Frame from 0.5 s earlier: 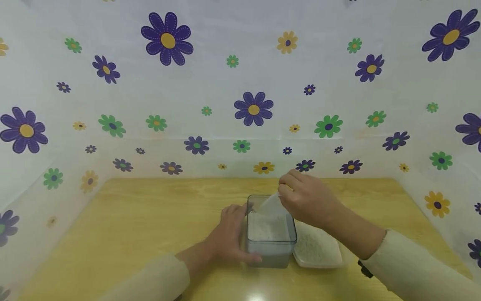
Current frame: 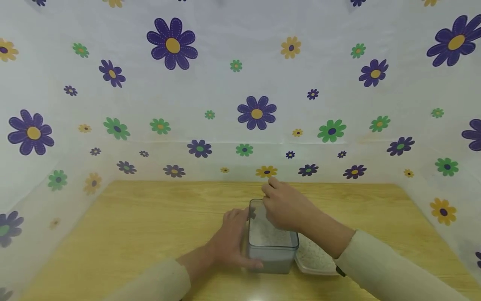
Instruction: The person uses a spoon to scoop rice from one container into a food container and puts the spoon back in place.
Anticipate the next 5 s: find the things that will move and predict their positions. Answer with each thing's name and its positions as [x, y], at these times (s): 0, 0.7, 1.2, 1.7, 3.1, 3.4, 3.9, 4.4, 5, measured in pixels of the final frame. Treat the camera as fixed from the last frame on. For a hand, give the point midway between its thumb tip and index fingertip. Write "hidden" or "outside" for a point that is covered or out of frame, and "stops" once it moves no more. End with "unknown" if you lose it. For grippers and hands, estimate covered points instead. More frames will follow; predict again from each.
translucent plastic scoop: [268, 226] [265, 228] [265, 231] [268, 229] [311, 202] [325, 206] [334, 233] [324, 212] [278, 212]
right hand: [261, 202] [264, 209] [266, 212] [267, 210] [318, 192] [333, 196] [332, 212] [326, 192] [285, 194]

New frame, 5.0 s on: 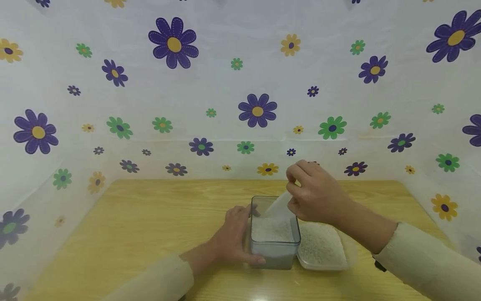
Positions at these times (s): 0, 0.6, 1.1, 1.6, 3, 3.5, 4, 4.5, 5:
translucent plastic scoop: [279, 208] [268, 224] [267, 225] [269, 227] [294, 202] [318, 193] [336, 215] [335, 226] [331, 233]
right hand: [286, 190] [264, 203] [268, 207] [271, 211] [306, 194] [327, 192] [346, 207] [340, 215] [329, 219]

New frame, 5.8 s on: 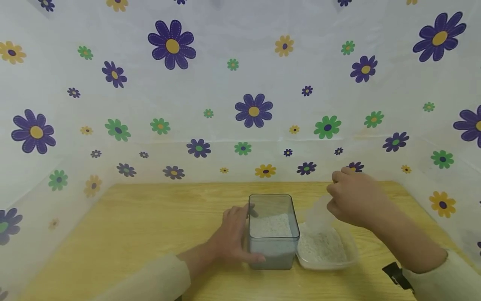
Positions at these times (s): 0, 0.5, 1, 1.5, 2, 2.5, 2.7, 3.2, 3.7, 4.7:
translucent plastic scoop: [319, 215] [296, 189] [287, 196] [286, 207] [274, 218] [270, 222] [267, 224] [267, 225] [271, 220] [302, 199]
right hand: [326, 197] [319, 186] [308, 197] [303, 203] [281, 203] [273, 208] [268, 213] [268, 214] [277, 209] [312, 193]

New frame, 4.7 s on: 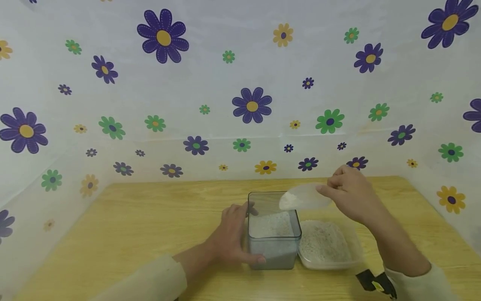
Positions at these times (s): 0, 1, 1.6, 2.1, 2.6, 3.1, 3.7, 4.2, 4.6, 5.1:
translucent plastic scoop: [303, 198] [353, 218] [332, 207] [274, 206] [271, 218] [263, 227] [270, 221] [287, 201] [319, 201] [354, 218]
right hand: [313, 192] [353, 205] [344, 200] [288, 190] [272, 200] [264, 214] [276, 206] [300, 191] [331, 191] [360, 207]

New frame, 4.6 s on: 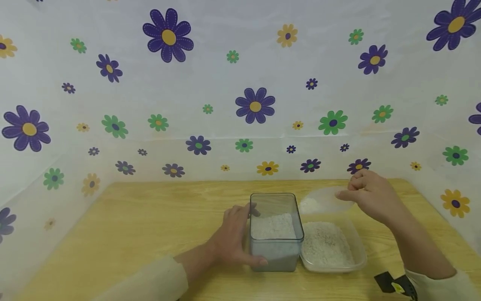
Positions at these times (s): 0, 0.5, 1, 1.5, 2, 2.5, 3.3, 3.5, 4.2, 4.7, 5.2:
translucent plastic scoop: [323, 201] [358, 218] [365, 225] [348, 215] [293, 194] [281, 204] [267, 229] [266, 229] [274, 219] [285, 203] [323, 198]
right hand: [335, 191] [365, 207] [364, 215] [356, 202] [304, 182] [288, 188] [264, 217] [266, 217] [284, 207] [298, 195] [336, 189]

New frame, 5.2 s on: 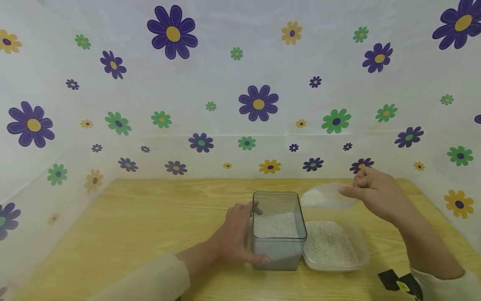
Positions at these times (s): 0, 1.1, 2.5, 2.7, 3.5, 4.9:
translucent plastic scoop: [325, 196] [352, 222] [289, 205] [287, 209] [278, 220] [276, 223]
right hand: [339, 188] [355, 213] [291, 186] [282, 188] [275, 206] [282, 213]

